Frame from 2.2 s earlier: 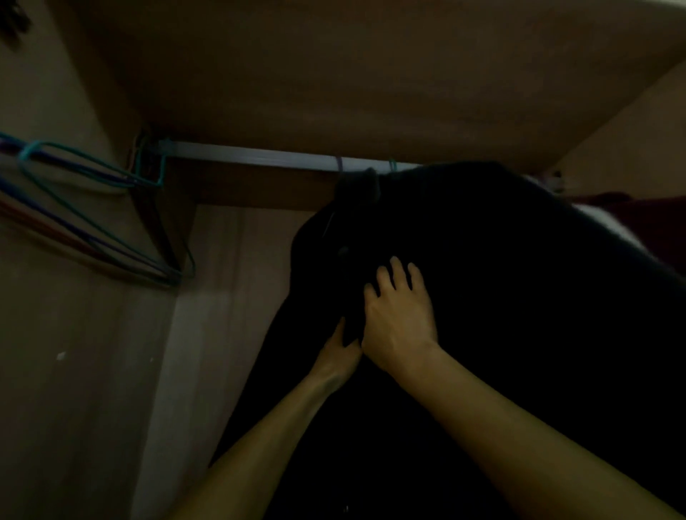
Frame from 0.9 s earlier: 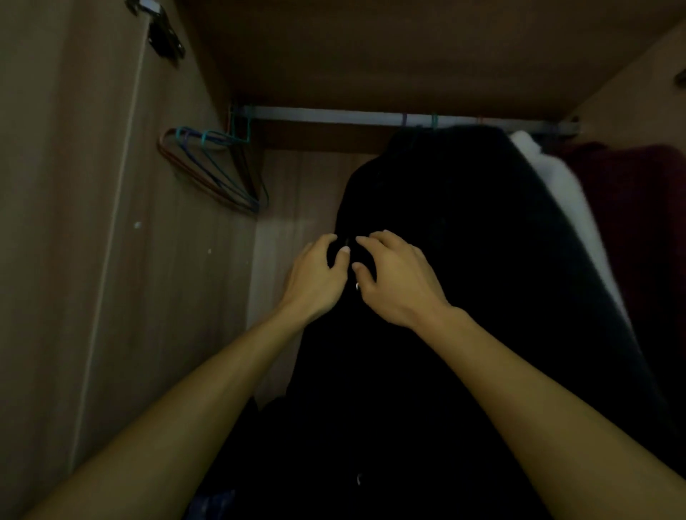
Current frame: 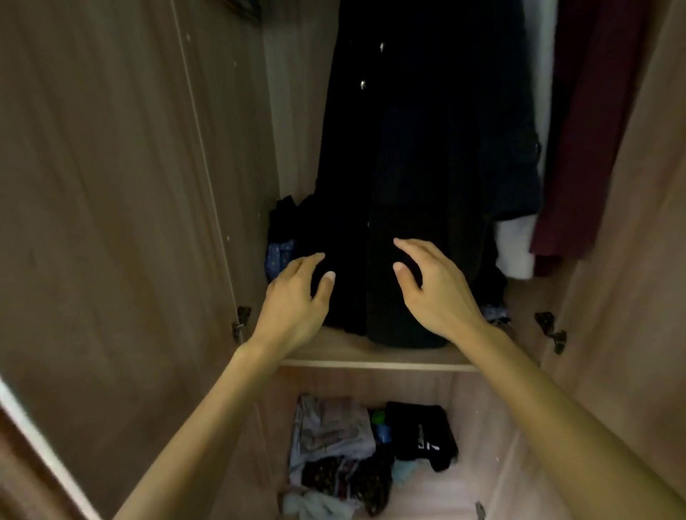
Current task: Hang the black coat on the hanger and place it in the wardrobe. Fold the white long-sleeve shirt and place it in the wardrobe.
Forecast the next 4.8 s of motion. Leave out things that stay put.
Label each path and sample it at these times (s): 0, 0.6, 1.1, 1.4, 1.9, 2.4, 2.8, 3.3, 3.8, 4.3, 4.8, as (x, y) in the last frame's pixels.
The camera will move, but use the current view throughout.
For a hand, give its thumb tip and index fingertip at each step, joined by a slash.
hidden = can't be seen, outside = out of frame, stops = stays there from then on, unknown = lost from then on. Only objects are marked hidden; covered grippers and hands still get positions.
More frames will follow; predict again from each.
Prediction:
left hand: (331, 271)/(323, 250) outside/(425, 460) unknown
right hand: (398, 264)/(396, 238) outside/(530, 474) unknown

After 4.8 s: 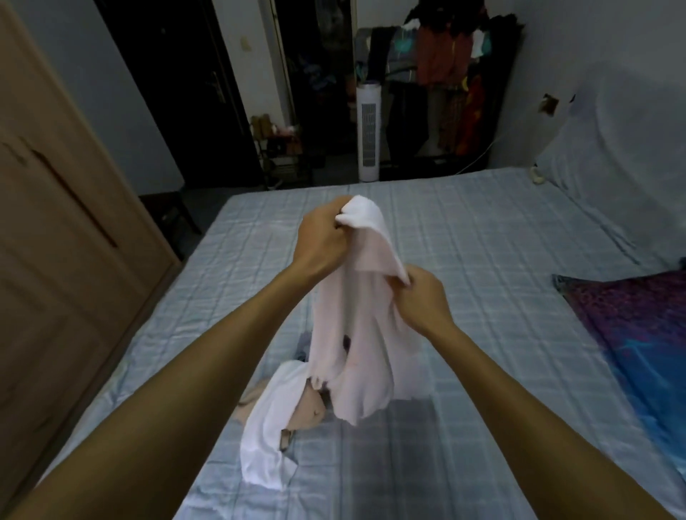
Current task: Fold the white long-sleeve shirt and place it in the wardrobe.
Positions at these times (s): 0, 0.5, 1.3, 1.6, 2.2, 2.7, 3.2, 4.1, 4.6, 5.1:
white long-sleeve shirt with mandala print: (359, 332) (350, 335) (342, 331) (357, 319) (324, 304) (353, 302) (384, 310) (438, 492) (422, 387) (422, 357)
left hand: (345, 214)/(361, 209) (332, 218)/(341, 229) (337, 278)/(345, 255) (345, 288)/(354, 282) (355, 196)/(353, 205) (324, 231)/(335, 224) (307, 208)/(313, 210) (284, 263)/(294, 264) (385, 245)/(382, 248) (409, 276)/(403, 264)
right hand: (391, 276)/(387, 284) (403, 297)/(406, 258) (371, 266)/(376, 264) (377, 221)/(380, 209) (365, 218)/(366, 190) (392, 177)/(376, 164) (484, 197)/(456, 180) outside (520, 259)/(528, 278) (464, 276)/(470, 270)

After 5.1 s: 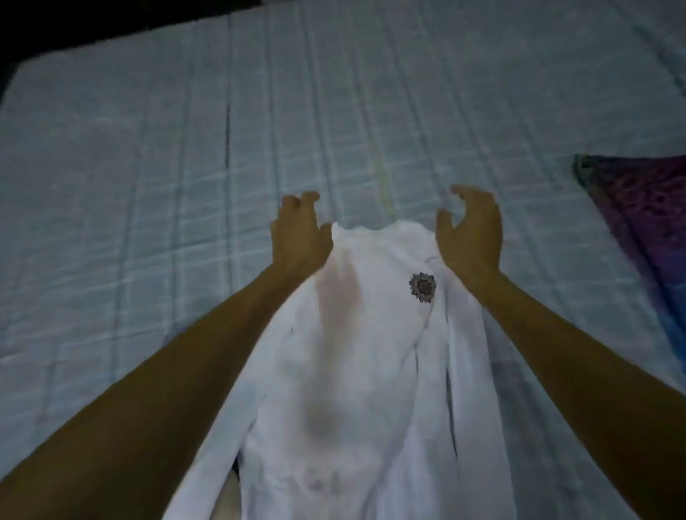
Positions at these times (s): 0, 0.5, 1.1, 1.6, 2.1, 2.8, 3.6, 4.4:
white long-sleeve shirt with mandala print: (364, 381) (367, 374) (357, 376) (369, 413) (363, 431) (381, 422) (368, 440) (371, 432)
left hand: (326, 222)/(313, 196) (334, 358)/(323, 329) outside/(301, 502) outside (228, 464)/(204, 441) outside/(439, 510) outside/(300, 519) (371, 365)/(359, 343)
right hand: (441, 210)/(452, 192) (395, 355)/(409, 327) outside/(422, 496) outside outside outside outside (423, 446)/(426, 429)

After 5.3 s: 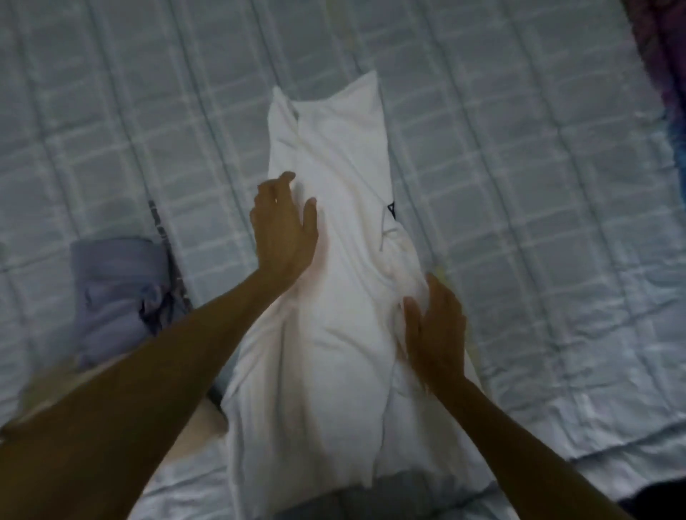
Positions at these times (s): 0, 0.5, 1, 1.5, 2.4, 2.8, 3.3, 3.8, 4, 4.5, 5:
white long-sleeve shirt with mandala print: (338, 295) (340, 317) (286, 369) (301, 339) (312, 414) outside (314, 396) (320, 397) (331, 485) outside (329, 389)
left hand: (311, 200)/(291, 177) (356, 413)/(350, 368) (197, 443)/(222, 449) (276, 453)/(264, 426) outside/(321, 505) outside (328, 505)/(322, 456) (308, 481)/(316, 440) outside/(334, 518) (309, 472)/(310, 449) (333, 434)/(331, 387)
right hand: (409, 298)/(427, 277) (476, 407)/(488, 410) outside/(235, 502) (328, 502)/(326, 436) outside/(362, 503) outside (334, 499)/(332, 459) (359, 494)/(347, 455) outside (374, 494)/(368, 446) (340, 420)/(346, 379)

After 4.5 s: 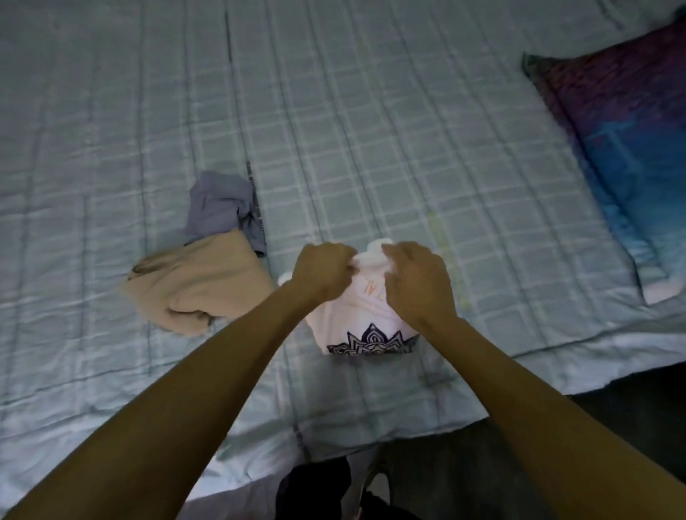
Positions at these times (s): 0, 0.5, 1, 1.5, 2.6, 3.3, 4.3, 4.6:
white long-sleeve shirt with mandala print: (364, 306) (355, 267) (357, 272) (360, 277) (356, 262) (130, 105) hidden hidden
left hand: (349, 265)/(349, 261) (356, 299)/(356, 268) (353, 273)/(348, 254) (360, 258)/(337, 242) (344, 318)/(348, 274) (157, 241)/(85, 99) unknown
right hand: (388, 275)/(386, 247) (362, 285)/(368, 259) (366, 271)/(370, 248) (370, 266)/(382, 239) (387, 311)/(372, 270) (203, 181)/(155, 80) unknown

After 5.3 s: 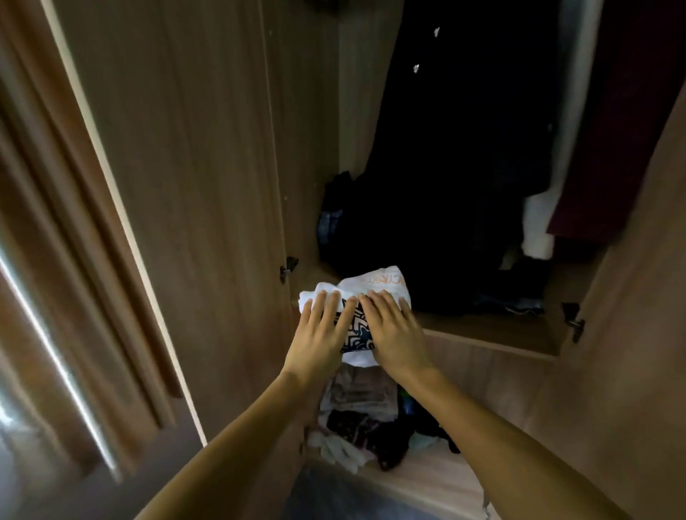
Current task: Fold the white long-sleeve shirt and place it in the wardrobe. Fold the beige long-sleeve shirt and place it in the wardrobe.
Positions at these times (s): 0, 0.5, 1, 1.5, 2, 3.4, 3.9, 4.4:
white long-sleeve shirt with mandala print: (357, 313) (332, 268) (342, 271) (339, 266) (334, 257) (310, 321) hidden hidden
left hand: (339, 345)/(346, 302) (322, 303)/(332, 271) (346, 326)/(339, 291) (344, 305)/(338, 273) (333, 291)/(327, 263) outside/(446, 457) unknown
right hand: (355, 348)/(366, 305) (353, 301)/(346, 273) (335, 311)/(346, 283) (338, 290)/(344, 270) (331, 281)/(338, 265) outside/(517, 508) unknown

